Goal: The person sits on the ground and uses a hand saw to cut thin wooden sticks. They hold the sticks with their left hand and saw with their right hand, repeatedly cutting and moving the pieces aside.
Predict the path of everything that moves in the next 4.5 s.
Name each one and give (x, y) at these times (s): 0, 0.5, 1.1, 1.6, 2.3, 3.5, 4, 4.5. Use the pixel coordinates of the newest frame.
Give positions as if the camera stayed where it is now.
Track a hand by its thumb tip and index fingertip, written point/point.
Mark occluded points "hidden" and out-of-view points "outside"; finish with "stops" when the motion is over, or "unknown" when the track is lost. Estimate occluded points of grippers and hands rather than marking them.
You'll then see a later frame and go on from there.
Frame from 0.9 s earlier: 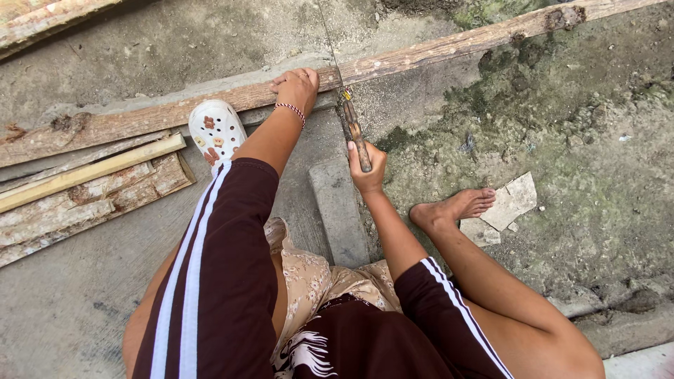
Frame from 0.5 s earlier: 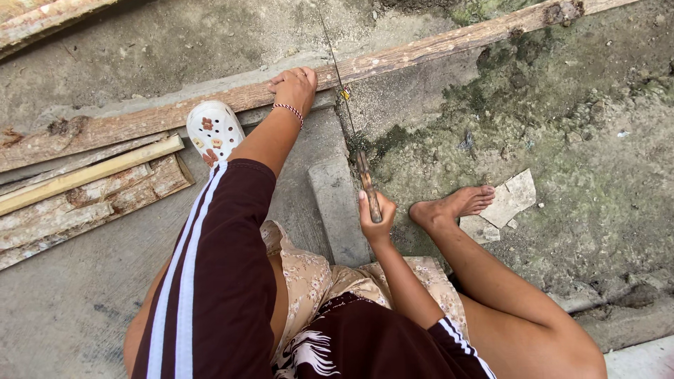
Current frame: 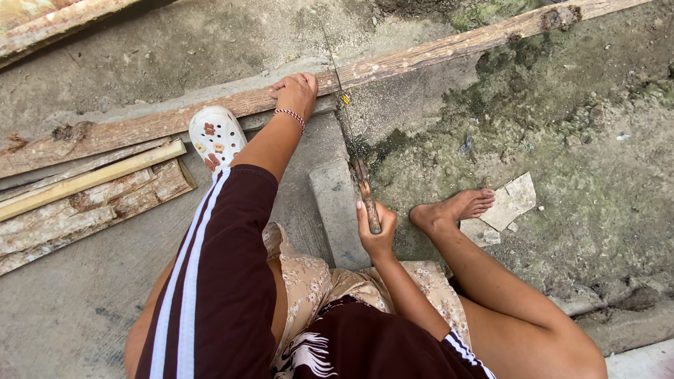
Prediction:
hand saw with wooden handle: (356, 158) (360, 174) (363, 165) (365, 165) (350, 104) (347, 93) (350, 97) (351, 104)
right hand: (358, 196)/(362, 213) (364, 207)/(364, 222) (364, 190)/(367, 207) (366, 193)/(369, 210) (355, 148)/(359, 167) (354, 141)/(360, 160) (355, 144)/(360, 162) (357, 149)/(361, 165)

